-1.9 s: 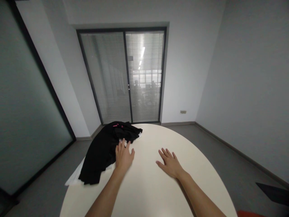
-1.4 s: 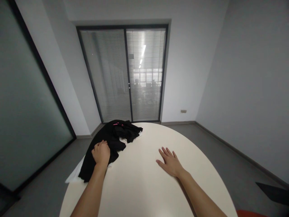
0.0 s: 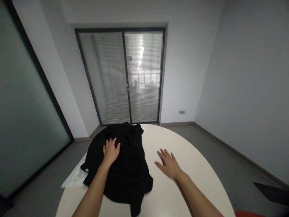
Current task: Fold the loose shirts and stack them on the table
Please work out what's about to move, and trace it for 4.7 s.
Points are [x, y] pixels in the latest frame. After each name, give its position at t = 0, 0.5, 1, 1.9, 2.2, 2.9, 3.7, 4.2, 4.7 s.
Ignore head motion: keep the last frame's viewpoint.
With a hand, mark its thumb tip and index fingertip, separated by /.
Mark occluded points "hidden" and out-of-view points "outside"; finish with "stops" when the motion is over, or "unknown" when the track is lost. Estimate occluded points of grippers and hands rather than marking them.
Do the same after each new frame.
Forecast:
black T-shirt with pink lettering: [126, 168] [134, 166] [139, 166] [149, 161] [151, 162] [156, 169] [160, 169] [158, 168] [157, 163]
left hand: [118, 143]/[116, 138] [146, 161]/[154, 161] [139, 154]/[135, 144] [141, 162]/[140, 152] [145, 170]/[145, 163] [150, 174]/[154, 168] [148, 163]/[143, 153] [131, 145]/[130, 145] [136, 155]/[134, 142]

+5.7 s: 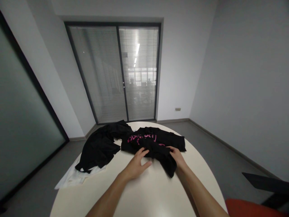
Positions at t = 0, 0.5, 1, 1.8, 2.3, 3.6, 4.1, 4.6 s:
black T-shirt with pink lettering: [154, 146] [155, 151] [155, 151] [149, 153] [149, 155] [149, 149] [151, 142] [154, 171]
left hand: [150, 163]/[149, 151] [149, 152]/[150, 147] [138, 148]/[140, 143] [112, 134]/[110, 132] [105, 137]/[105, 135] [113, 135]/[113, 135] [99, 130]/[104, 129] [131, 160]/[125, 168]
right hand: [164, 149]/[163, 149] [157, 159]/[154, 145] [161, 146]/[158, 144] [151, 159]/[154, 155] [152, 190]/[147, 177] [180, 149]/[183, 149] [204, 135]/[203, 132] [191, 165]/[200, 171]

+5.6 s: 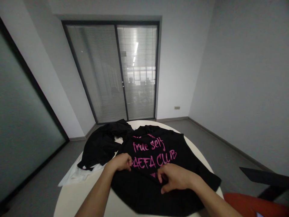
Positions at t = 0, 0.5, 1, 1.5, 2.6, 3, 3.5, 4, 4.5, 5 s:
black T-shirt with pink lettering: [154, 166] [155, 163] [155, 163] [152, 172] [147, 168] [147, 168] [146, 166] [149, 177] [149, 173] [149, 170]
left hand: [128, 171]/[129, 167] [133, 162]/[132, 153] [123, 152]/[130, 144] [118, 175]/[120, 175] [111, 146]/[112, 143] [147, 197]/[151, 181] [146, 216]/[146, 210] unknown
right hand: [163, 196]/[159, 184] [149, 187]/[149, 179] [150, 182]/[150, 174] outside outside [173, 171]/[170, 166] [165, 149]/[165, 149] [159, 146]/[162, 147] [162, 141]/[164, 141] [168, 135]/[172, 131]

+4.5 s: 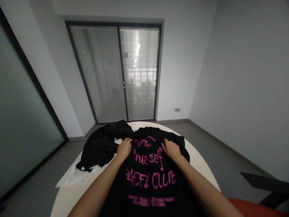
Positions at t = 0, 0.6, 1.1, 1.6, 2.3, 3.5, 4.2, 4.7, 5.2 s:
black T-shirt with pink lettering: [148, 176] [149, 173] [148, 172] [148, 172] [148, 171] [147, 168] [148, 173] stops
left hand: [131, 144]/[133, 140] [126, 128]/[127, 128] [98, 125]/[95, 125] [114, 133]/[115, 124] [134, 134]/[133, 130] [142, 144]/[143, 137] [114, 150]/[112, 150] [108, 161]/[108, 158] [102, 160]/[103, 164]
right hand: [163, 143]/[165, 143] [169, 137]/[173, 133] [176, 137]/[178, 137] [167, 138]/[171, 131] [161, 133]/[160, 131] [161, 135]/[162, 130] [181, 141]/[181, 140] [184, 148]/[184, 148] [188, 153]/[187, 151]

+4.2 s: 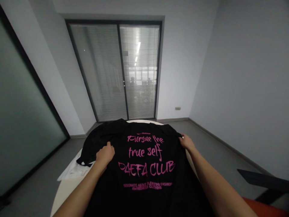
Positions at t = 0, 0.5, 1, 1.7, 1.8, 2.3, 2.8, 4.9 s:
black T-shirt with pink lettering: [145, 169] [145, 169] [144, 167] [145, 168] [146, 168] [145, 168] [145, 172] [146, 160]
left hand: [113, 147]/[111, 147] [107, 157]/[108, 154] [101, 155]/[103, 160] [117, 158]/[118, 157] [131, 175]/[133, 172] outside outside [151, 162]/[155, 151]
right hand: [179, 138]/[180, 138] [182, 145]/[182, 145] [185, 150]/[185, 148] [168, 147]/[170, 148] [168, 147]/[170, 147] [167, 148]/[169, 147] [167, 153]/[168, 150] unknown

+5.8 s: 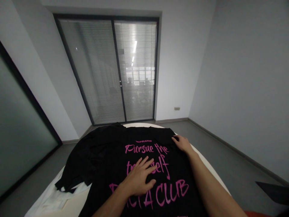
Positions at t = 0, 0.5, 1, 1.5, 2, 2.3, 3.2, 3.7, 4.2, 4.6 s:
black T-shirt with pink lettering: [146, 178] [147, 179] [147, 178] [147, 179] [146, 177] [146, 176] [147, 181] [146, 184] [145, 185] [143, 187]
right hand: [172, 137]/[172, 137] [175, 149]/[174, 148] [167, 140]/[168, 136] [168, 139]/[170, 136] [169, 134]/[169, 130] [170, 132]/[170, 129] [180, 147]/[182, 148] [169, 146]/[167, 134] [161, 157]/[165, 157] [158, 160]/[161, 163]

